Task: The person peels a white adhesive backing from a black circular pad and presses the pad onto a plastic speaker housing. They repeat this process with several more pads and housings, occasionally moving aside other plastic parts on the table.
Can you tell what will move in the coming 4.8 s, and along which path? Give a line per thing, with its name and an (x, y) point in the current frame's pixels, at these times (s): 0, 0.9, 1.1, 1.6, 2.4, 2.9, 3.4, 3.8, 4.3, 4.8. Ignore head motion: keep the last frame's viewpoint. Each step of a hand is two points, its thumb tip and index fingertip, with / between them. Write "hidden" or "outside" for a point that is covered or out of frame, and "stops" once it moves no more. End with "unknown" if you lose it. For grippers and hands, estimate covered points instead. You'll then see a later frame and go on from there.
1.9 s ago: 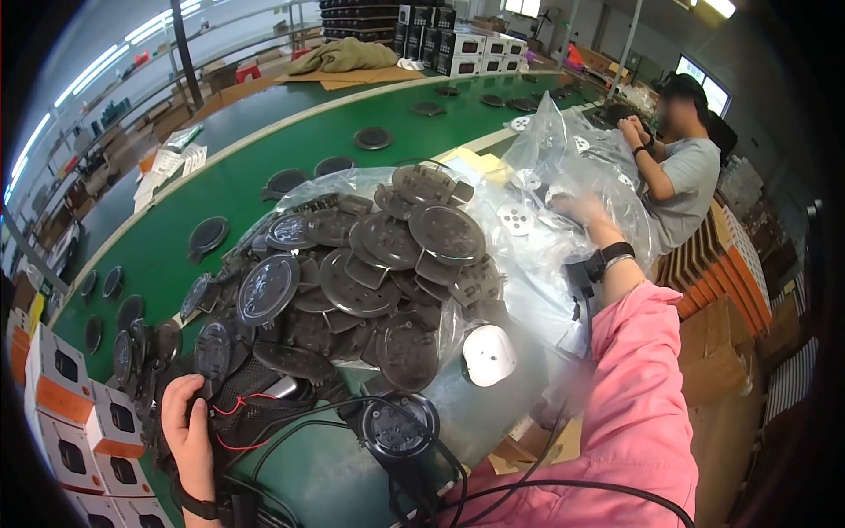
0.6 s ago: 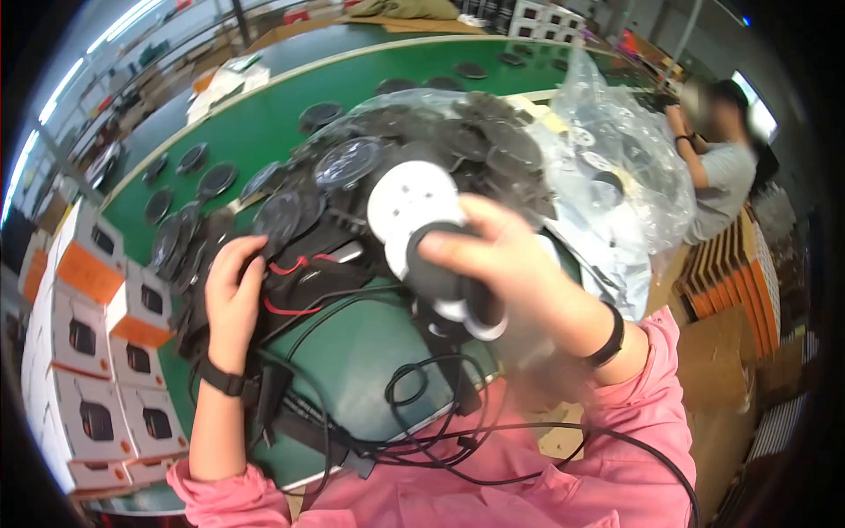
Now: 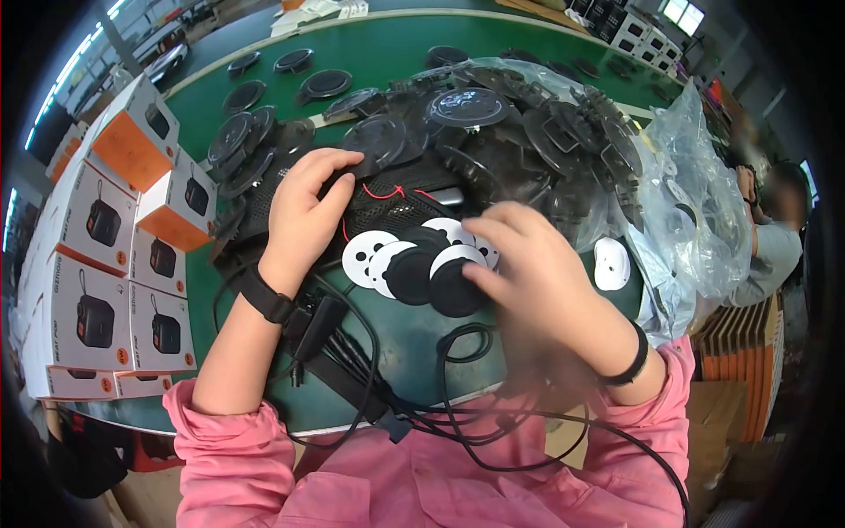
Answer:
bunch of black pads with white backings: (420, 264) (446, 268) stops
black circular pad: hidden (445, 237) (428, 211) (415, 207) (424, 219) (430, 216) (443, 233) (430, 254) (436, 244) (444, 312)
white adhesive backing with holes: hidden hidden (426, 211) (414, 211) (421, 223) (429, 222) (445, 237) (675, 238) (618, 261) (611, 256)
left hand: (347, 180)/(355, 161) (417, 267)/(426, 253) (425, 249)/(431, 224) (411, 254)/(410, 227) (417, 263)/(423, 251) (416, 258)/(422, 245) (426, 271)/(425, 245) (391, 255)/(396, 253) (400, 249)/(408, 245) (396, 267)/(434, 282)
right hand: (477, 269)/(472, 224) (470, 249)/(473, 240) (454, 245)/(438, 208) (449, 251)/(439, 229) (447, 256)/(443, 237) (447, 256)/(445, 241) (450, 273)/(459, 259) (688, 254)/(691, 255) (642, 258)/(638, 253) (489, 273)/(456, 215)

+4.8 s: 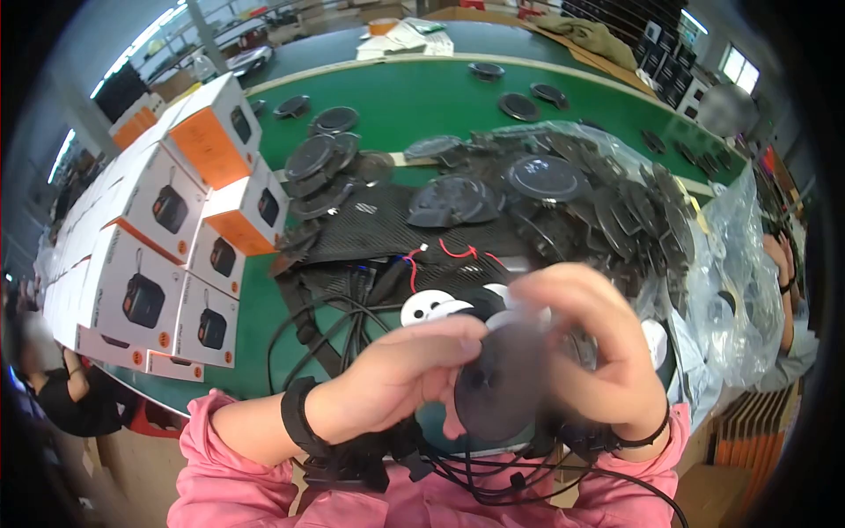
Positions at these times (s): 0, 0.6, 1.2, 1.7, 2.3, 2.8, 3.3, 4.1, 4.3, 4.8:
black circular pad: (502, 380) (534, 325) (534, 313) (523, 343) (510, 358) (505, 363) (501, 365) (492, 358) (488, 341) (481, 321)
dark round plastic speaker housing: (445, 202) (446, 202) (487, 275) (487, 287) (467, 333) (473, 350) (477, 352) (482, 352) (480, 342) (481, 318)
left hand: (468, 333)/(496, 351) (425, 225)/(432, 192) (445, 230)/(466, 242) (448, 299)/(471, 271) (473, 371)/(492, 310) (482, 383)/(498, 329) (482, 381)/(495, 333) (484, 374)/(490, 335) (483, 360)/(488, 328) (456, 279)/(481, 280)
right hand: (547, 353)/(532, 301) (557, 317)/(544, 312) (546, 317)/(545, 276) (550, 334)/(552, 311) (539, 358)/(547, 341) (540, 369)/(544, 349) (543, 368)/(542, 345) (542, 368)/(539, 342) (529, 359)/(532, 334) (520, 317)/(525, 298)

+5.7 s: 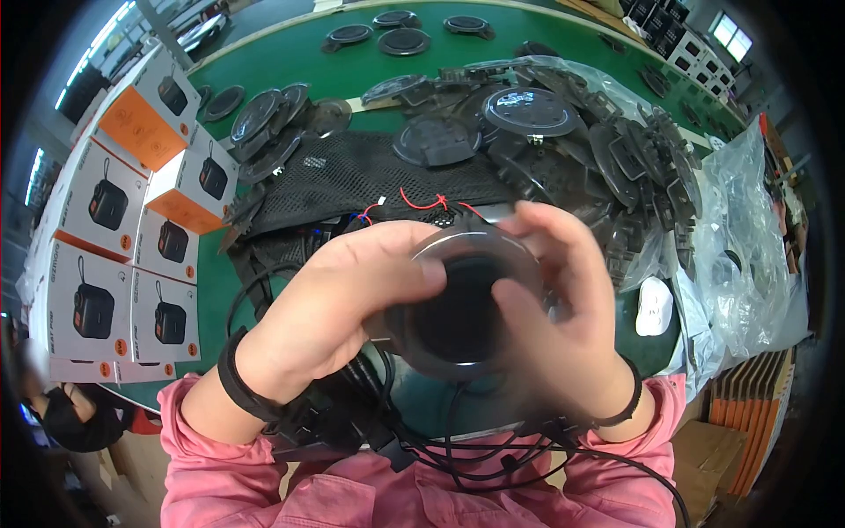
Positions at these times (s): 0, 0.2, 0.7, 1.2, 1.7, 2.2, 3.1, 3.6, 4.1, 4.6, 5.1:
black circular pad: (461, 310) (476, 307) (486, 292) (360, 59) (383, 37) stops
dark round plastic speaker housing: (465, 302) (478, 302) (485, 288) (360, 60) (383, 40) stops
black circular pad: hidden hidden hidden hidden hidden (404, 283) (507, 241) (487, 237) (494, 244) stops
left hand: (421, 274)/(459, 244) (439, 321)/(474, 242) (427, 302)/(457, 233) (352, 43)/(348, 45) (330, 31)/(318, 29) (399, 265)/(413, 245) (479, 297)/(488, 275) (469, 287)/(477, 271) (470, 291)/(479, 275) (473, 297)/(485, 282) (469, 290)/(481, 276)
right hand: (504, 286)/(518, 222) (501, 309)/(482, 232) (478, 341)/(477, 236) (496, 295)/(482, 226) (497, 292)/(478, 236) (511, 267)/(491, 240) (511, 282)/(514, 258) (504, 285)/(500, 264) (503, 292)/(501, 280) (502, 301)/(503, 289) (502, 293)/(498, 289)

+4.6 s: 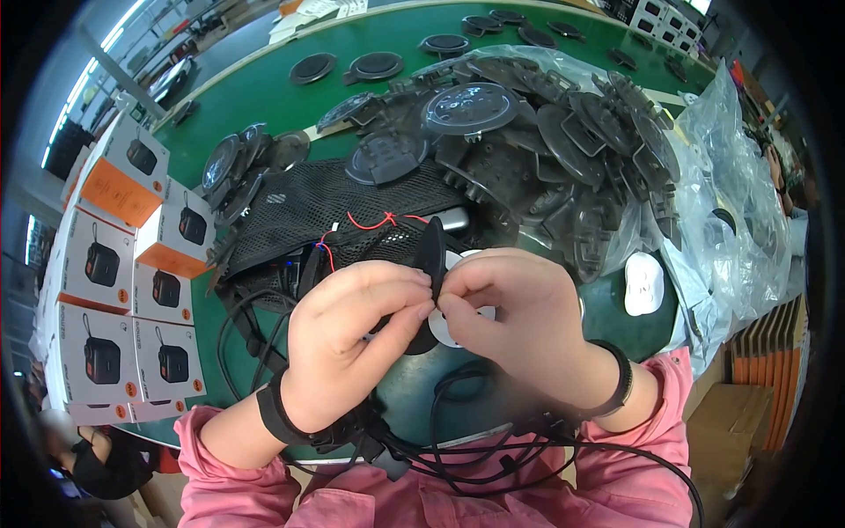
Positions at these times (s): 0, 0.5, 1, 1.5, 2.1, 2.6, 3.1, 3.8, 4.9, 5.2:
black circular pad: (432, 256) (433, 257) (433, 260) (439, 256) (432, 254) (435, 279) (437, 290) (447, 302) (428, 310) (434, 309)
white adhesive backing with holes: hidden hidden hidden hidden hidden (439, 301) (673, 282) (645, 289) stops
left hand: (418, 309)/(424, 293) (412, 303)/(418, 288) (415, 312)/(424, 296) (419, 315)/(421, 283) (425, 312)/(427, 289) (406, 300)/(402, 256) (385, 279)/(379, 241) (401, 285)/(406, 248) (232, 170)/(224, 157) (211, 172)/(212, 165)
right hand: (449, 309)/(448, 297) (447, 301)/(444, 297) (446, 307)/(445, 299) (450, 302)/(444, 289) (449, 305)/(446, 299) (455, 316)/(455, 308) (708, 320)/(705, 311) (641, 320)/(642, 288) (470, 285)/(446, 268) (468, 284)/(444, 267)

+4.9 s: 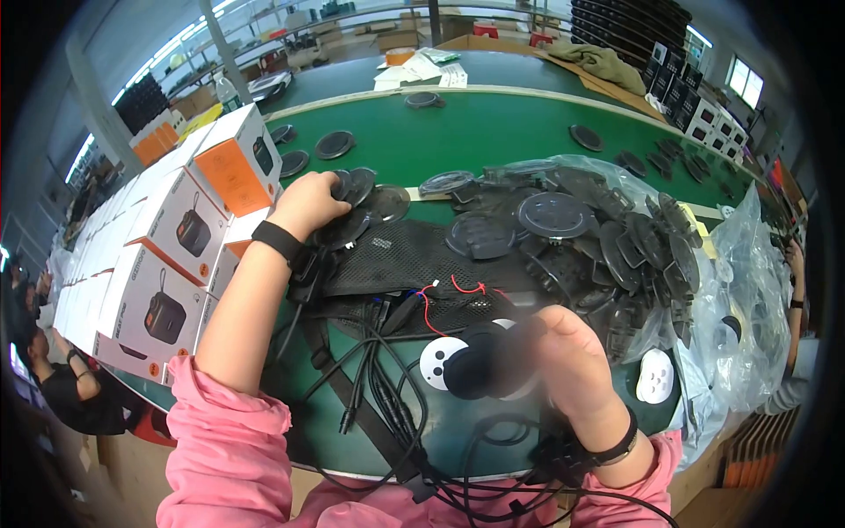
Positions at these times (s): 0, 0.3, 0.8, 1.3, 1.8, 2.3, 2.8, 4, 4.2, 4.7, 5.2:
black circular pad: (512, 356) (517, 356) (522, 355) (523, 350) (529, 347) (493, 353) (484, 352) (522, 349) (528, 339) (499, 380) (512, 388)
dark round plastic speaker housing: (338, 187) (348, 187) (399, 233) (408, 256) (425, 251) (467, 312) (462, 327) (512, 298) (522, 288) (471, 288) (497, 330)
dark round plastic speaker housing: (357, 187) (356, 194) (402, 245) (407, 282) (416, 285) (447, 288) (456, 295) (396, 253) (415, 247) stops
left hand: (343, 202)/(335, 188) (327, 198)/(326, 191) (367, 250)/(372, 235) (380, 286)/(388, 270) (384, 287)/(387, 292) (428, 359)/(425, 359) (424, 353)/(428, 342) (380, 223)/(375, 205) (484, 331)/(502, 304) (416, 257)/(449, 260) (456, 326)/(475, 310)
right hand: (544, 344)/(531, 330) (544, 343)/(531, 329) (550, 343)/(533, 325) (557, 336)/(539, 322) (562, 332)/(543, 317) (523, 339)/(515, 328) (511, 337)/(497, 328) (557, 339)/(549, 318) (555, 336)/(552, 313) (527, 391)/(530, 383) (530, 367)/(538, 346)

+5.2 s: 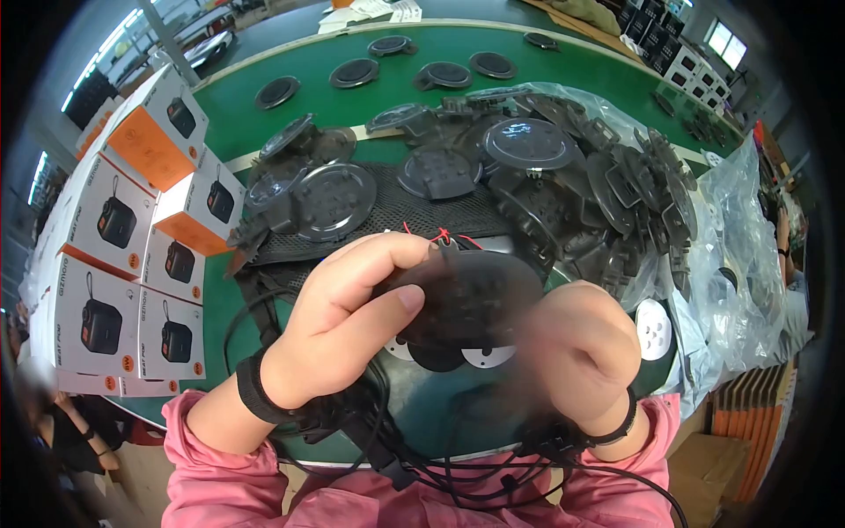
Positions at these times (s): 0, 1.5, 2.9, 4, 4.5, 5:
black circular pad: (495, 376) (479, 383) (486, 380) (447, 327) (445, 333) (465, 322)
dark round plastic speaker housing: (469, 297) (451, 358) (462, 362) (447, 318) (445, 327) (462, 317)
left hand: (410, 298)/(437, 271) (452, 397)/(460, 342) (461, 390)/(458, 356) (425, 282)/(452, 282) unknown
right hand: (517, 344)/(528, 320) (522, 390)/(517, 375) (519, 393)/(502, 374) (491, 323)/(498, 301) (490, 327)/(493, 308) (490, 320)/(486, 258)

